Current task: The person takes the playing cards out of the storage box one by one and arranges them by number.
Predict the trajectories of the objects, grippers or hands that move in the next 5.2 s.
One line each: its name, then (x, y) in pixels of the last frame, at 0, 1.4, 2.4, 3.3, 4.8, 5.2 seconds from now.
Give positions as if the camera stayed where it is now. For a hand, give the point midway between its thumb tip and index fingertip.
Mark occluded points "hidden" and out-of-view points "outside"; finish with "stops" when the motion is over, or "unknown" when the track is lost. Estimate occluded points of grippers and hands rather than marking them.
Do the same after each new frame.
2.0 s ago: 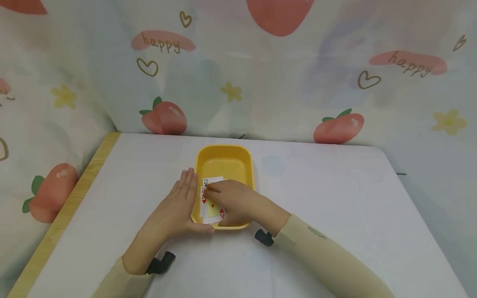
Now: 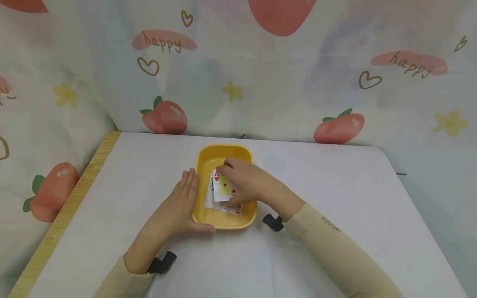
ace of hearts card: (225, 185) (266, 160) (275, 160) stops
right hand: (232, 186) (272, 160) (280, 160) (282, 164) (228, 195) (228, 195)

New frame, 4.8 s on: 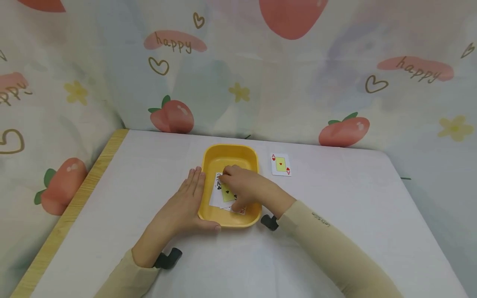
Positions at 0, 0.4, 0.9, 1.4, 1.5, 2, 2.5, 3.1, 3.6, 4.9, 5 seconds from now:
ace of clubs card: (227, 192) (227, 192) (227, 192) (233, 184) (236, 180) (254, 170) (270, 168) (290, 165) (302, 165) (303, 168) (303, 168)
right hand: (234, 194) (233, 195) (234, 193) (240, 185) (242, 183) (261, 172) (278, 168) (297, 165) (308, 166) stops

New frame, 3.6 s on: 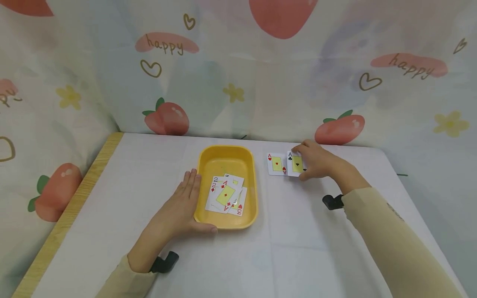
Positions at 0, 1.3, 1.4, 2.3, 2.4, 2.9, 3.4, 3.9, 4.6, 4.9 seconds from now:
right hand: (304, 165) (303, 168) (303, 168) (256, 175) (250, 182) (234, 196) (229, 198) (227, 196) (231, 191) (235, 188)

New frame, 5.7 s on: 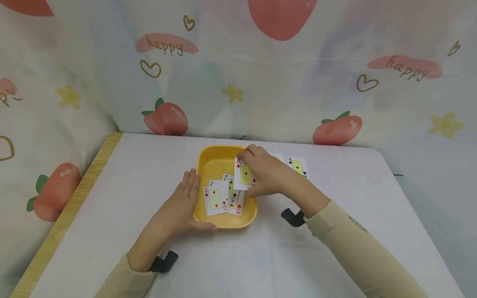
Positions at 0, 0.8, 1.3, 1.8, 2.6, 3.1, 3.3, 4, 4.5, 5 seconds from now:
ace of diamonds card: (246, 174) (277, 167) (293, 165) (305, 165) (319, 168) stops
right hand: (251, 174) (284, 165) (298, 164) (310, 165) (323, 170) (323, 169) (323, 169) (314, 169) (276, 166) (243, 183)

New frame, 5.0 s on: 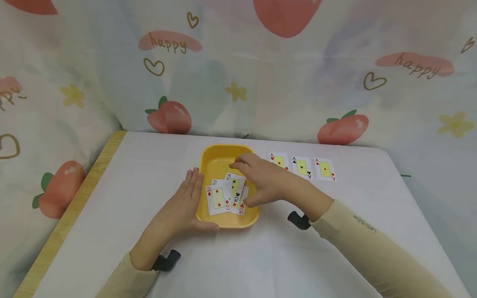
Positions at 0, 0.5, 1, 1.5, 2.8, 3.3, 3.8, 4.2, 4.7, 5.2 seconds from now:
two of diamonds card: (218, 199) (218, 199) (219, 199) (218, 200) (220, 199) (229, 192) (240, 188) (251, 187) (263, 187) (279, 188)
right hand: (246, 183) (230, 195) (226, 199) (226, 200) (229, 199) (236, 194) (249, 189) (259, 187) (272, 186) (287, 187)

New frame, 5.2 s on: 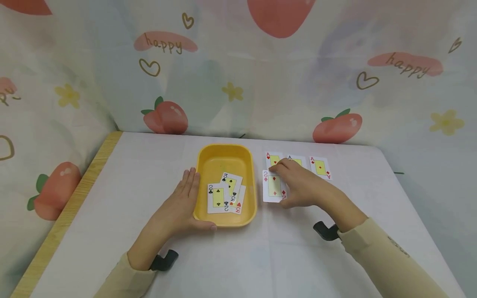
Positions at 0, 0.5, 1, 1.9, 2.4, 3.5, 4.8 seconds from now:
right hand: (282, 186) (287, 190) (287, 191) (286, 188) (267, 182) (229, 198) (226, 201)

